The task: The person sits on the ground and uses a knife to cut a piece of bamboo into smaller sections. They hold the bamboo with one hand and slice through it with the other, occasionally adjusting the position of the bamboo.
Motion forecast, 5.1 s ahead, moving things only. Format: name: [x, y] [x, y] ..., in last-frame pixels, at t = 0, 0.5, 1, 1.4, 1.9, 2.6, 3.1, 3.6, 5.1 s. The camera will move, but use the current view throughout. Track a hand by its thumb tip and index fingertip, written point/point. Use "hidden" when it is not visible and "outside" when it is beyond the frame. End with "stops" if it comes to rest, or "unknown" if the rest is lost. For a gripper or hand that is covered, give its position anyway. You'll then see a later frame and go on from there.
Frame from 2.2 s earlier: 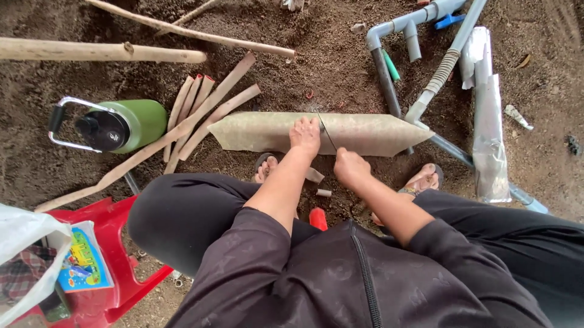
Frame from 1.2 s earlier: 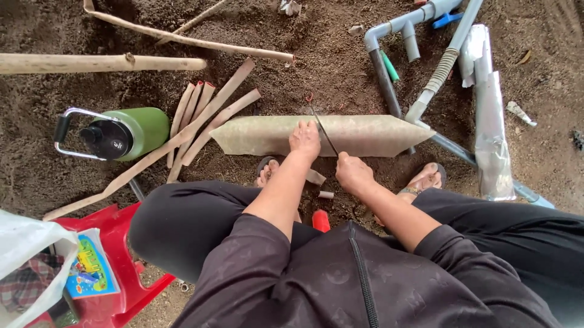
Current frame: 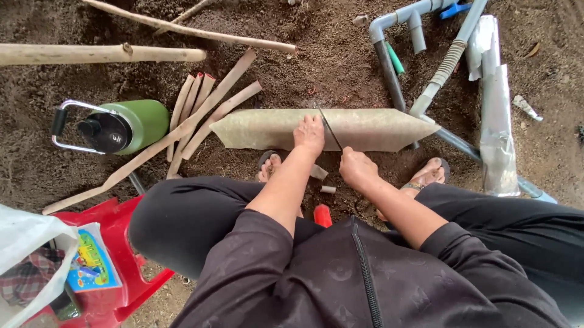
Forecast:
thin hacksaw blade: [330, 129] [330, 119] [329, 129] [330, 134] [331, 139] hidden hidden [320, 134] [298, 110]
small gray PVC elbow fitting: hidden hidden hidden [319, 127] [319, 127] [315, 132] [310, 123] [300, 121] [286, 107]
left hand: [319, 129]/[316, 123] [316, 131]/[315, 124] [315, 128]/[314, 125] [314, 131]/[314, 127] [314, 131]/[313, 125] [319, 139]/[312, 130] [315, 131]/[308, 123] [304, 129]/[295, 118] [293, 121]/[285, 112]
right hand: [346, 160]/[349, 162] [343, 154]/[346, 158] [344, 161]/[347, 164] [340, 161]/[342, 155] [342, 164]/[343, 163] [335, 161]/[336, 156] [330, 163]/[334, 160] [330, 164]/[329, 162] [311, 142]/[307, 140]

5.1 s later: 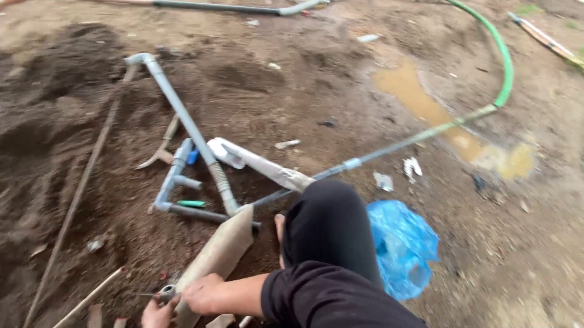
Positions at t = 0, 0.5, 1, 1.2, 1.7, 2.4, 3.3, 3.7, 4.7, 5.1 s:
thin hacksaw blade: [157, 295] [163, 287] [181, 281] [188, 278] [202, 273] [208, 278] [208, 278] [214, 282] [214, 276] [212, 275]
small gray PVC elbow fitting: [165, 294] [155, 295] [159, 287] [174, 289] [180, 287] [190, 292] [194, 292] [200, 294] [193, 292] [194, 290]
left hand: [180, 295]/[171, 297] [171, 294]/[164, 294] [174, 283]/[159, 282] [180, 293]/[174, 292] [185, 291]/[180, 285] [193, 298]/[193, 294] [197, 298]/[198, 294] [199, 297]/[201, 296] [197, 297]/[199, 294] [198, 293]/[200, 287]
right hand: [191, 300]/[192, 300] [193, 295]/[196, 294] [213, 285]/[217, 284] [214, 278]/[214, 274] [225, 275]/[225, 271] [227, 282]/[232, 279] [230, 282]/[235, 278] [233, 283]/[238, 281] [237, 280]/[243, 275] [243, 278]/[245, 273]

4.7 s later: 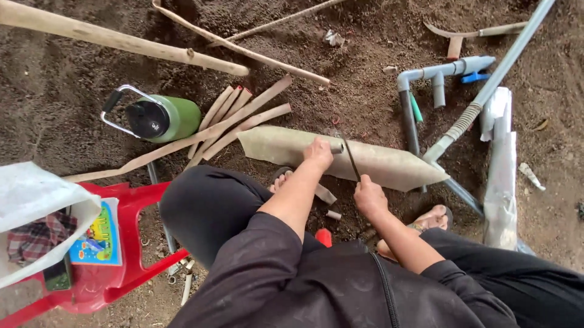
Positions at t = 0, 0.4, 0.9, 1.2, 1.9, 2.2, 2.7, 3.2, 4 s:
thin hacksaw blade: [351, 159] [348, 156] [346, 156] [346, 154] [343, 160] [341, 159] [400, 97] [418, 107] [398, 104]
small gray PVC elbow fitting: [334, 149] [336, 148] [337, 149] [339, 151] [337, 148] [333, 152] [321, 138] [311, 119] [343, 63]
short green pipe piece: [416, 108] [416, 108] [416, 108] [416, 108] [416, 108] [416, 108] [416, 108] [427, 103] [397, 138]
left hand: [326, 152]/[324, 150] [329, 150]/[329, 148] [333, 149]/[329, 149] [333, 150]/[329, 151] [327, 152]/[324, 149] [324, 155]/[324, 151] [313, 144]/[317, 129] [327, 131]/[326, 119] [388, 142]/[376, 137]
right hand: [359, 183]/[363, 186] [358, 186]/[362, 185] [358, 188]/[360, 188] [357, 182]/[356, 182] [355, 186]/[354, 184] [350, 175]/[350, 175] [406, 133]/[403, 132] [415, 130]/[410, 125] [391, 126]/[388, 129]

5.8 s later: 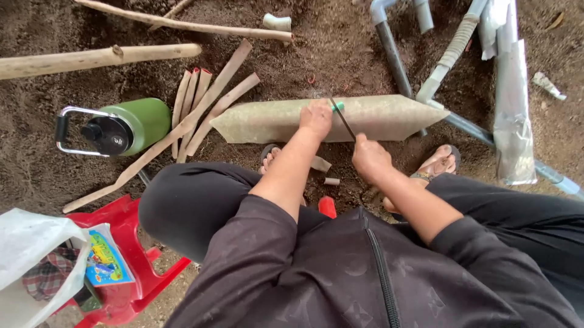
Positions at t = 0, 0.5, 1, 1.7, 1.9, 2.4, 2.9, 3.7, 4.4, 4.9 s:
short green pipe piece: [334, 108] [337, 114] [338, 112] [343, 110] [343, 113] [348, 113] [341, 114] [339, 108] [337, 109] [339, 115]
left hand: [328, 109]/[327, 113] [325, 120]/[327, 117] [326, 118]/[330, 115] [333, 114]/[334, 110] [337, 118]/[334, 113] [344, 111]/[338, 105] [332, 121]/[330, 112] [330, 111]/[335, 110] [329, 114]/[333, 109] [330, 116]/[333, 112]
right hand: [360, 147]/[361, 146] [354, 148]/[355, 144] [355, 150]/[355, 146] [359, 147]/[359, 143] [363, 154]/[363, 151] [364, 154]/[363, 151] [362, 153]/[362, 151] [363, 148]/[363, 147] [362, 161]/[363, 157] [361, 159]/[363, 157]

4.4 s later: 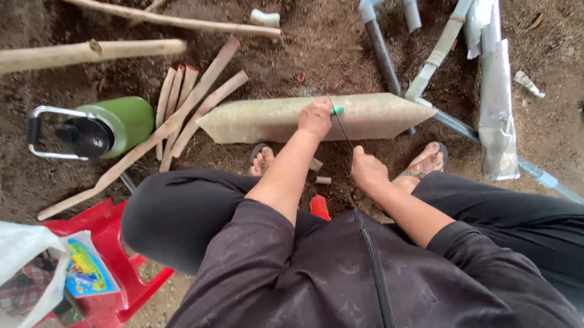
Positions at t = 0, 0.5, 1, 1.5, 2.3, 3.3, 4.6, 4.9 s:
right hand: [359, 163]/[359, 159] [358, 161]/[359, 159] [355, 153]/[356, 148] [353, 150]/[357, 152] [351, 148]/[353, 151] [355, 157]/[356, 156] [349, 145]/[352, 147] [352, 150]/[352, 150]

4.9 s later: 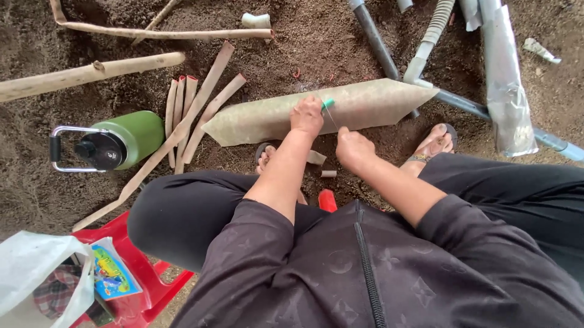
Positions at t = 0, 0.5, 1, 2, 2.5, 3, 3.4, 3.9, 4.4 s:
thin hacksaw blade: [329, 114] [330, 117] [331, 120] [333, 125] [328, 123] [321, 106] [333, 128] [332, 123] [337, 115]
right hand: [345, 141]/[346, 142] [351, 146]/[353, 147] [343, 150]/[353, 152] [353, 157]/[355, 147] [342, 150]/[343, 136] [335, 135]/[337, 131] [347, 159]/[355, 158] [347, 151]/[352, 153] [347, 141]/[355, 144]

